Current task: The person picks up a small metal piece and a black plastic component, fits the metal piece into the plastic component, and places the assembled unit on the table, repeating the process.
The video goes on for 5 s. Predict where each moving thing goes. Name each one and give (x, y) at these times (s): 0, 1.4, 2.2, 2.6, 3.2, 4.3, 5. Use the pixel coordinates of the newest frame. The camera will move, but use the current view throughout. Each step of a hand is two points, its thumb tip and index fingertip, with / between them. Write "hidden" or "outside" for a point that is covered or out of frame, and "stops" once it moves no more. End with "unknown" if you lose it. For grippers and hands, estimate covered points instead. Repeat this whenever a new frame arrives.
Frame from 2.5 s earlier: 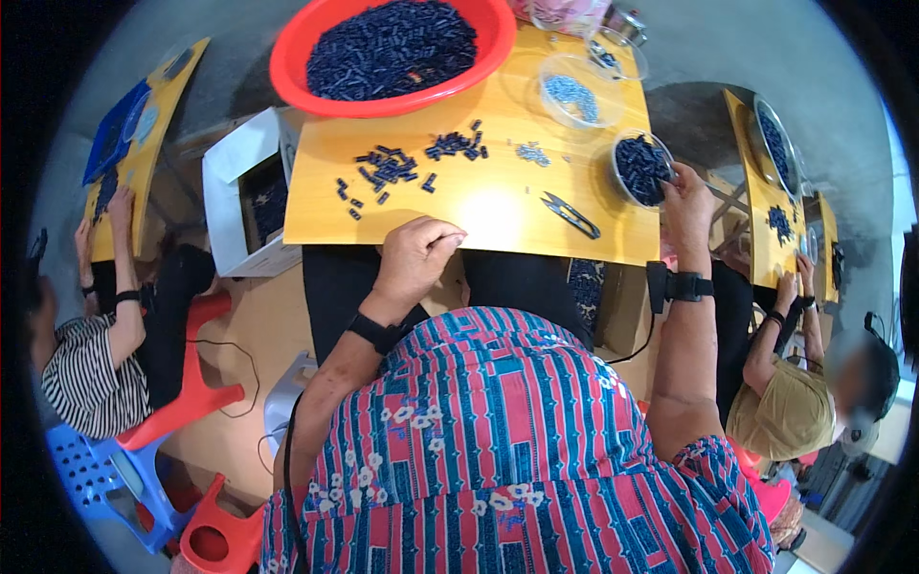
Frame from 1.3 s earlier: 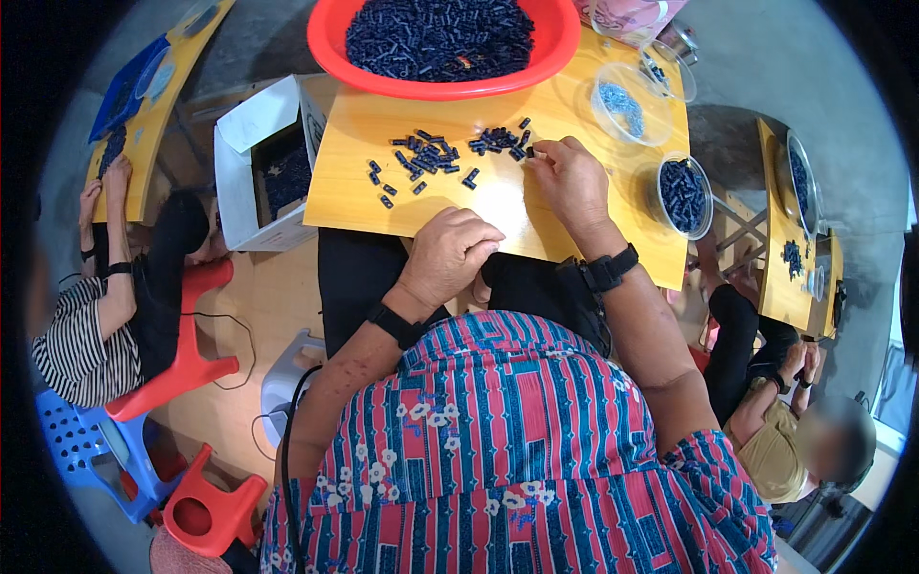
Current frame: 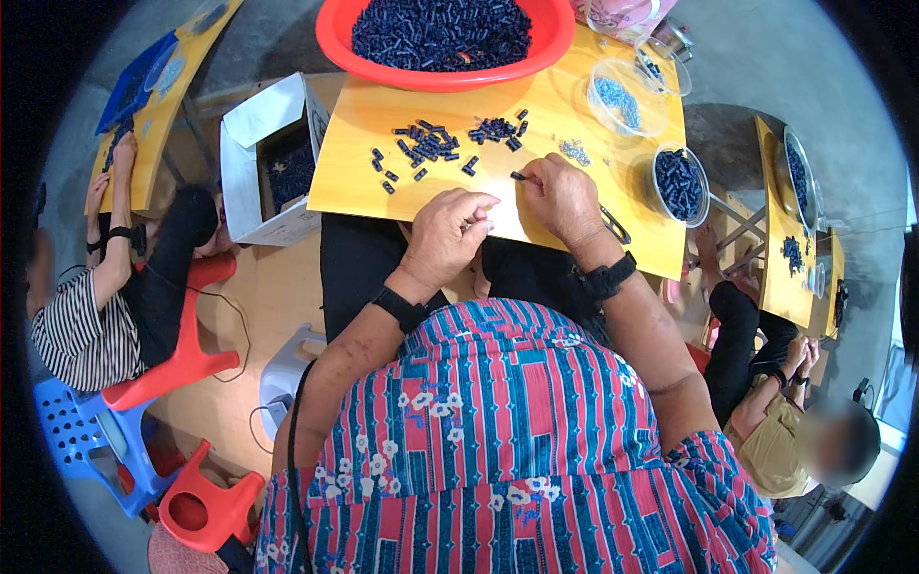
black plastic component: (518, 177) (494, 200) stops
left hand: (489, 225)/(494, 208) (484, 203)/(482, 196) (490, 213)/(483, 203) (491, 209)/(487, 201) stops
right hand: (530, 180)/(529, 179) (506, 207)/(505, 201) (504, 211)/(502, 198) (505, 212)/(504, 204) (531, 217)/(531, 212) (572, 193)/(566, 187) (562, 189)/(558, 185)

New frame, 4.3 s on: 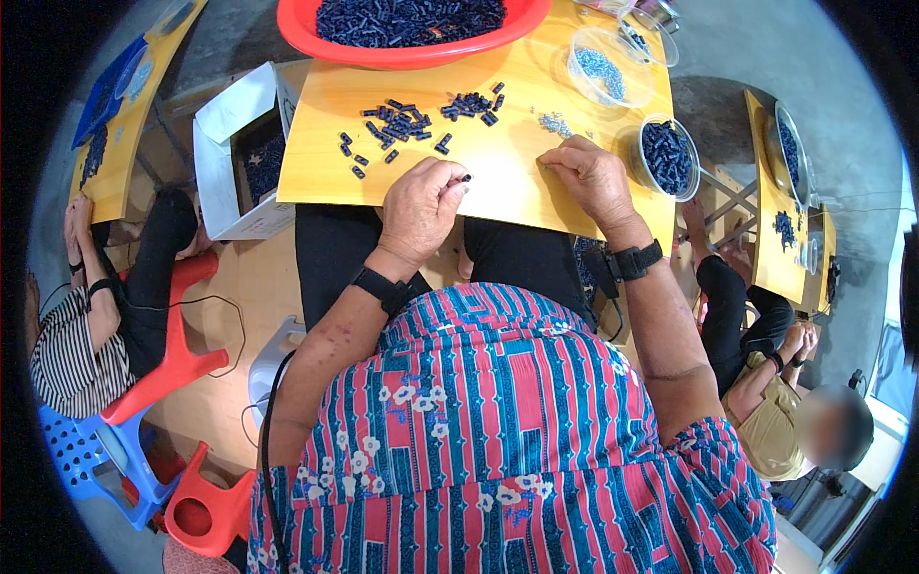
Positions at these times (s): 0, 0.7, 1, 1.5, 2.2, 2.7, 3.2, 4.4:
right hand: (555, 169)/(548, 163) (544, 165)/(539, 160) (492, 173)/(489, 162) (479, 181)/(484, 174) (482, 180)/(478, 173) (477, 178)/(478, 177) (480, 170)/(481, 165) (485, 177)/(482, 175)

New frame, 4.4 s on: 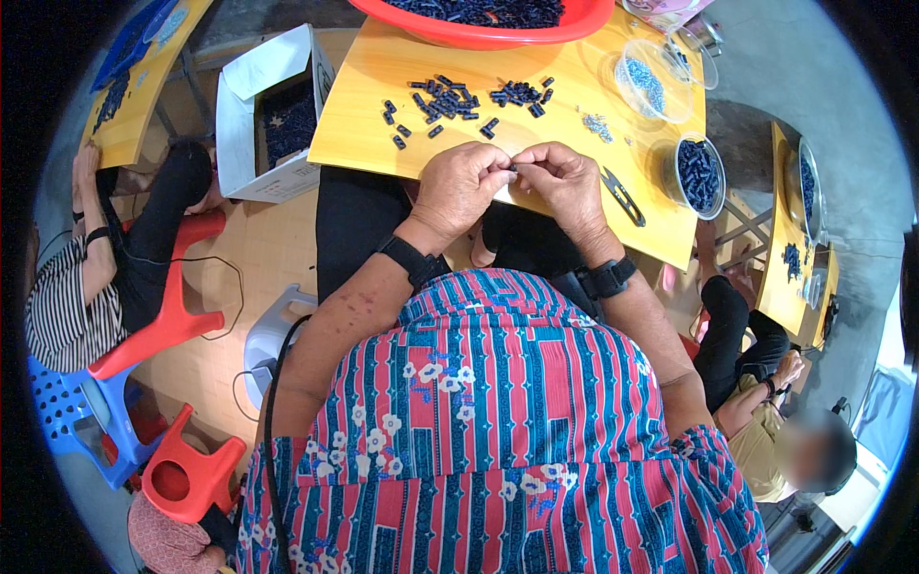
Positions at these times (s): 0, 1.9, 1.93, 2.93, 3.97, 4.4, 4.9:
small metal piece: hidden hidden hidden hidden (542, 150) (525, 161) (524, 166)
right hand: (520, 166)/(518, 164) (531, 176)/(515, 160) (531, 177)/(515, 162) (530, 116)/(526, 106) (553, 154)/(555, 150) (540, 164)/(531, 159) (533, 169)/(526, 159)

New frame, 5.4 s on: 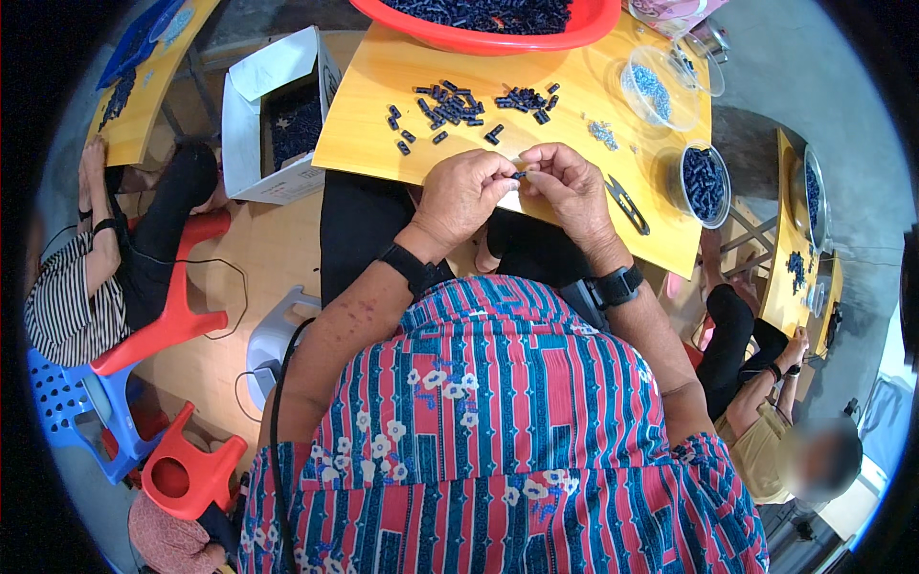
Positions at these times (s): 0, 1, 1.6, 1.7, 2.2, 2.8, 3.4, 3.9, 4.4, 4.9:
left hand: (511, 184)/(504, 176) (503, 185)/(507, 176) (509, 178)/(506, 173) (509, 178)/(506, 173) (517, 198)/(513, 191) (508, 218)/(509, 192) (515, 221)/(510, 193) (505, 220)/(502, 190) (514, 185)/(509, 182) (511, 180)/(507, 180)
right hand: (533, 175)/(524, 162) (521, 184)/(517, 174) (529, 177)/(521, 166) (529, 176)/(521, 166) (539, 186)/(529, 182) (457, 217)/(450, 150) unknown

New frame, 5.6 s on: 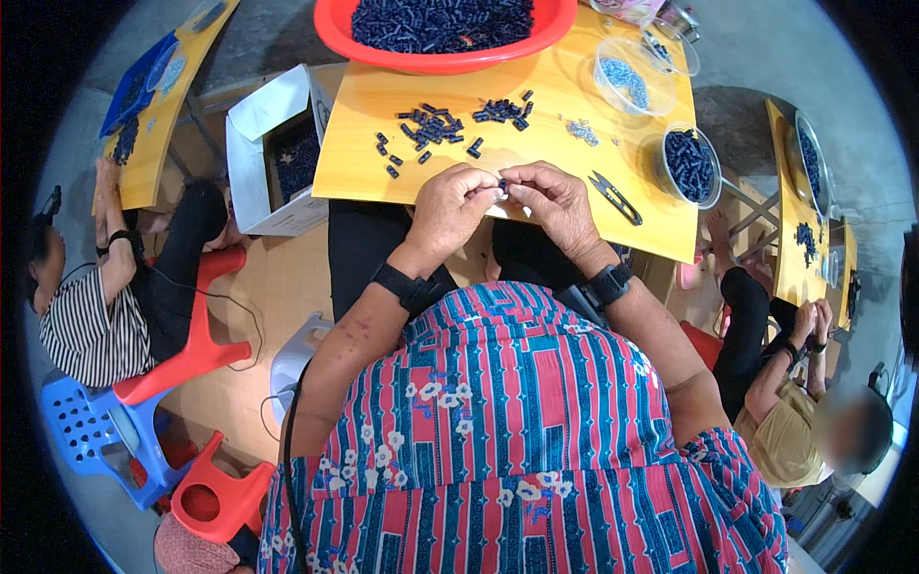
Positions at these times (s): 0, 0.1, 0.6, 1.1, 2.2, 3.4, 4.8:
black plastic component: (503, 187) (501, 184) (494, 181) (488, 182) (495, 187) (492, 183) (469, 170)
black thread snips: (616, 198) (616, 198) (616, 198) (605, 194) (525, 195) (515, 187) hidden
left hand: (493, 193)/(490, 188) (492, 194)/(488, 188) (489, 190)/(488, 188) (484, 186)/(494, 188) (496, 196)/(496, 202) (487, 182)/(497, 197) (456, 161)/(470, 188)
right hand: (510, 195)/(504, 177) (509, 190)/(503, 180) (591, 183)/(593, 167) (610, 201)/(609, 185) (542, 206)/(527, 189) (532, 201)/(516, 183) (571, 188)/(559, 163)

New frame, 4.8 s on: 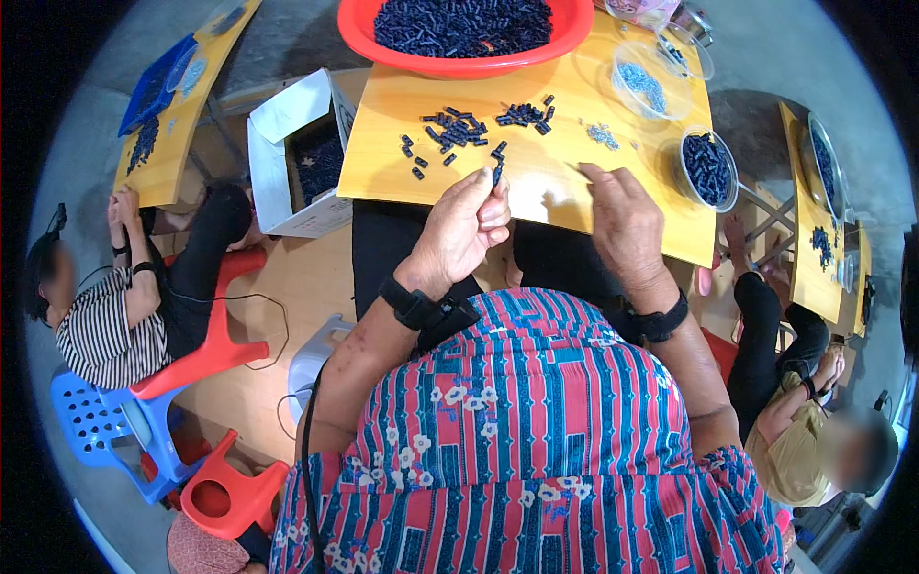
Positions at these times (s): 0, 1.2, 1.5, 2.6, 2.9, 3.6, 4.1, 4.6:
black plastic component: (497, 175) (527, 184) (539, 184) (539, 199) hidden hidden hidden (524, 197)
left hand: (484, 165)/(497, 192) (513, 174)/(524, 206) (529, 181)/(537, 191) (534, 206)/(532, 198) (534, 209)/(529, 200) (534, 234)/(525, 200) (527, 220)/(522, 193) (529, 205)/(528, 208)
right hand: (598, 194)/(586, 169) (557, 185)/(551, 169) (545, 182)/(542, 176) (559, 169)/(549, 164) (498, 163)/(489, 144) (467, 229)/(471, 178) (469, 204)/(468, 173) (533, 219)/(527, 190)

